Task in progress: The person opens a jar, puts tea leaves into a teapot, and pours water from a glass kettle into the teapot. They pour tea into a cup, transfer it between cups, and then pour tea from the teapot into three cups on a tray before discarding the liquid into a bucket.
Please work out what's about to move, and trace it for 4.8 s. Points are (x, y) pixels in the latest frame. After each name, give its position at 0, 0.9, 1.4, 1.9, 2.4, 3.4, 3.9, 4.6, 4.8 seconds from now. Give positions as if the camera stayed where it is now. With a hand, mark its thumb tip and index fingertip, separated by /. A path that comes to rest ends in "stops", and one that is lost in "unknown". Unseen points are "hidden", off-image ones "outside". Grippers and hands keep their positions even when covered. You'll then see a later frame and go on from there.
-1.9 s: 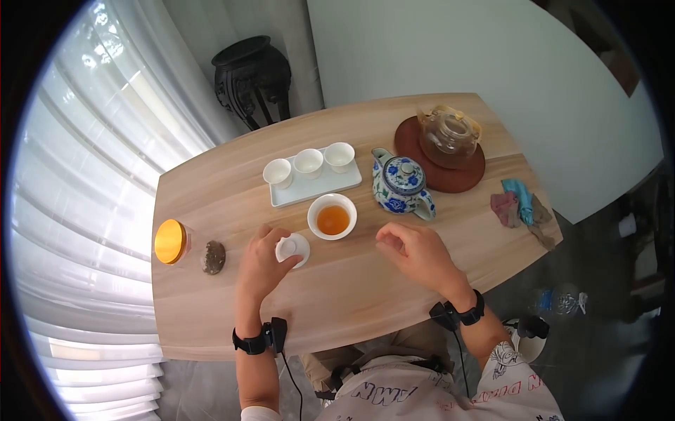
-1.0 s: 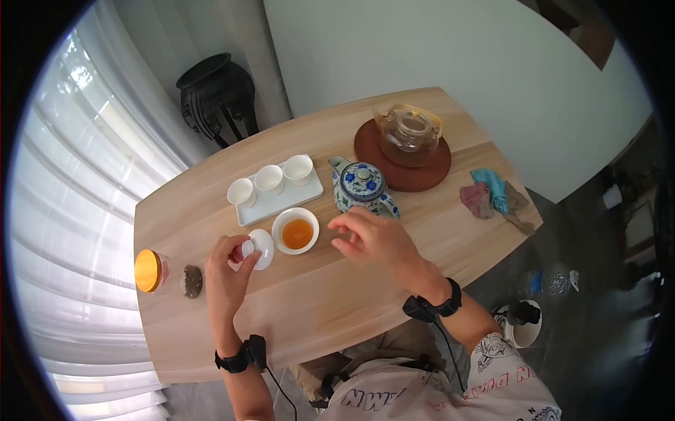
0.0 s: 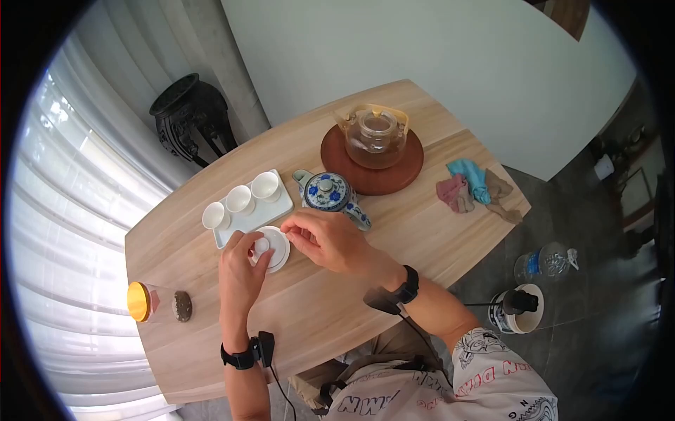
blue and white floral teapot: (326, 196) (326, 196) (326, 196) (327, 199) (318, 194) (287, 148) stops
left hand: (271, 253)/(261, 238) (198, 255)/(214, 266) (205, 250)/(213, 264) (220, 249)/(218, 251) (220, 237)/(216, 239) stops
right hand: (291, 237)/(290, 229) (330, 182)/(328, 179) (351, 196)/(359, 193) (354, 206)/(362, 232) (342, 194)/(355, 220) (296, 145)/(304, 169) (295, 146)/(304, 170) (302, 154)/(321, 174) (294, 184)/(309, 187)

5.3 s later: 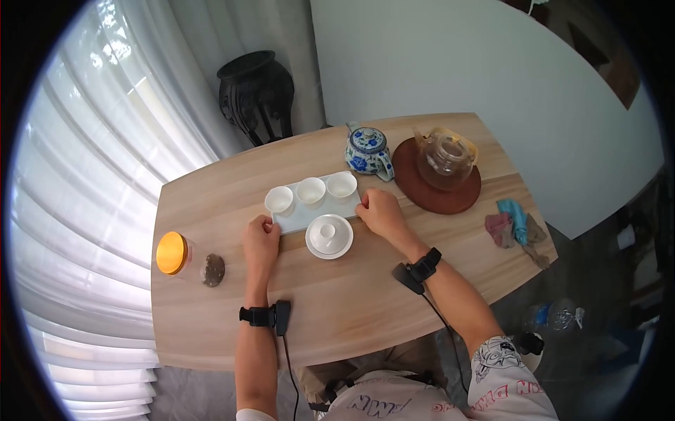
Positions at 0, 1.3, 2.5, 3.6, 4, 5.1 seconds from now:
white gaiwan lid: (329, 235) (378, 230) (411, 210) (411, 210) (412, 210) (395, 231)
white gaiwan bowl: (329, 240) (377, 236) (410, 215) (410, 215) (411, 215) (395, 236)
white rectangular tray with three teacups: (314, 205) (317, 208) (316, 209) (316, 227) stops
left hand: (275, 226)/(272, 225) (278, 227)/(272, 225) (277, 229)/(273, 230) (266, 237)/(263, 245) (246, 227)/(246, 234) (298, 230)/(294, 226)
right hand: (359, 206)/(366, 205) (369, 256)/(373, 216) (359, 209)/(363, 208) (406, 212)/(415, 200) (403, 230)/(415, 193) (390, 257)/(400, 206)

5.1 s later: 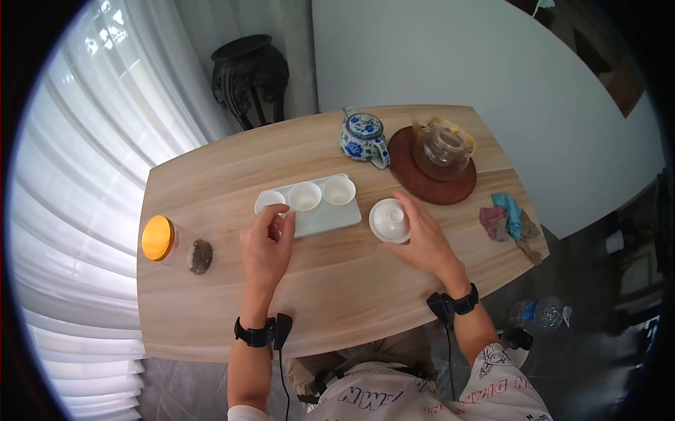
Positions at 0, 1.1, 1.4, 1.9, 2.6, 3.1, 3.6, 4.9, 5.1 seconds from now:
white gaiwan lid: (391, 219) (400, 220) (400, 219) (402, 219) (380, 205) (286, 186) (276, 186) (271, 188) (271, 189)
white gaiwan bowl: (390, 224) (400, 225) (401, 224) (403, 224) (382, 211) (291, 191) (281, 190) stops
left hand: (291, 215)/(286, 211) (401, 223)/(399, 207) (400, 223)/(398, 207) (400, 223)/(400, 207) (382, 209)/(378, 191) (286, 186)/(279, 173) (273, 184)/(268, 175) stops
right hand: (385, 246)/(397, 194) (385, 247)/(401, 194) (385, 245)/(400, 194) (386, 245)/(402, 194) (372, 235)/(382, 171) (290, 217)/(283, 153) (282, 213)/(269, 154) (286, 210)/(264, 158) (286, 211)/(264, 159)

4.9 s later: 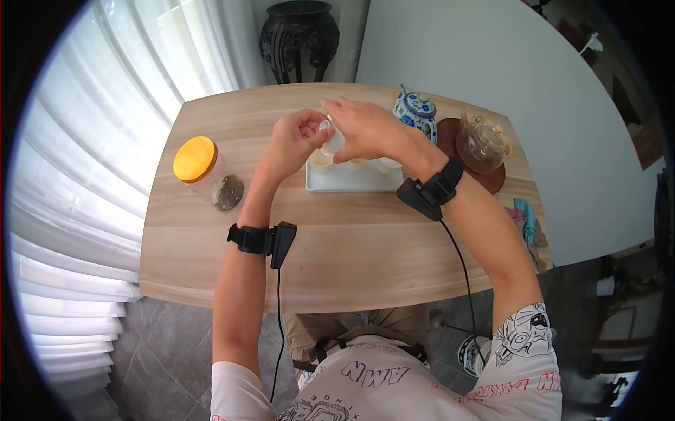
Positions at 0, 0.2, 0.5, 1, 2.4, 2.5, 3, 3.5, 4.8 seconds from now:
white gaiwan lid: (330, 136) (330, 137) (328, 137) (326, 137) (329, 132) (331, 129) (361, 126) (375, 136) (366, 137)
white gaiwan bowl: (334, 142) (334, 143) (332, 144) (332, 143) (334, 138) (336, 135) (365, 133) (379, 143) (371, 143)
left hand: (331, 130)/(327, 126) (331, 131)/(327, 126) (330, 132)/(326, 128) (327, 131)/(324, 126) (329, 127)/(326, 120) (332, 125)/(326, 117) (361, 125)/(351, 115) (372, 133)/(365, 124) (363, 134)/(357, 125)
right hand: (341, 160)/(328, 106) (341, 161)/(328, 107) (341, 162)/(324, 111) (337, 156)/(326, 117) (335, 155)/(327, 109) (335, 153)/(329, 105) (360, 153)/(358, 95) (383, 160)/(367, 105) (373, 155)/(358, 110)

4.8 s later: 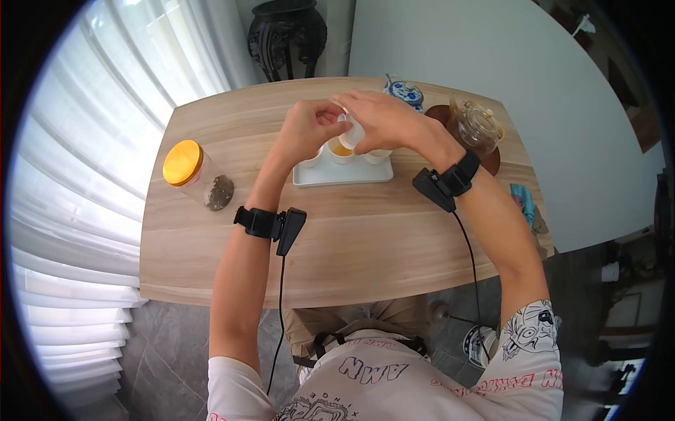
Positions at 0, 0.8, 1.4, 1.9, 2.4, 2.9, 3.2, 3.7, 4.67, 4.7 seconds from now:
white gaiwan lid: (349, 128) (348, 126) (351, 124) (383, 127) (382, 132) stops
white gaiwan bowl: (354, 135) (353, 133) (356, 131) (389, 134) (389, 139) (387, 138) stops
left hand: (345, 126)/(340, 117) (343, 125)/(338, 116) (349, 124)/(340, 114) (382, 124)/(374, 117) (383, 127)/(375, 122) (381, 129)/(373, 122) (376, 128)/(372, 122) (379, 127)/(372, 120) (373, 127)/(369, 124) (373, 127)/(369, 124)
right hand: (357, 146)/(339, 102) (356, 143)/(342, 102) (358, 148)/(344, 93) (392, 150)/(375, 98) (394, 148)/(377, 112) (396, 147)/(374, 111) stops

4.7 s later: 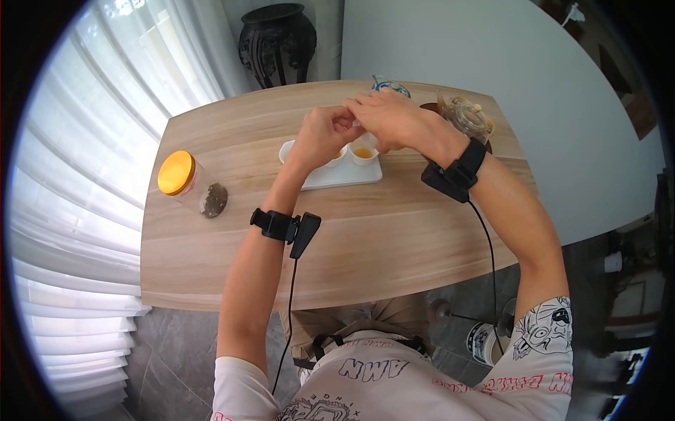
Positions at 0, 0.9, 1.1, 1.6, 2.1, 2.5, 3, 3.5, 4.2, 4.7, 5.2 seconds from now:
white gaiwan lid: (364, 133) (363, 125) (371, 125) (421, 159) (429, 175) (420, 168) stops
white gaiwan bowl: (370, 139) (373, 133) (378, 132) (425, 166) (430, 181) (421, 175) stops
left hand: (358, 128)/(355, 125) (358, 124)/(352, 117) (369, 125)/(361, 117) (422, 157)/(421, 142) (426, 173)/(428, 161) (397, 166)/(394, 156) (357, 200)/(350, 204) (347, 196)/(340, 198) (337, 186)/(329, 186) (300, 160)/(294, 166) (295, 160)/(291, 169)
right hand: (382, 147)/(356, 112) (383, 150)/(362, 99) (382, 149)/(372, 92) (407, 182)/(428, 125) (413, 195)/(435, 144) (413, 194)/(433, 145) (419, 192)/(441, 144) (427, 138)/(429, 119) (360, 192)/(355, 180) (381, 167)/(378, 155) (424, 149)/(432, 124)

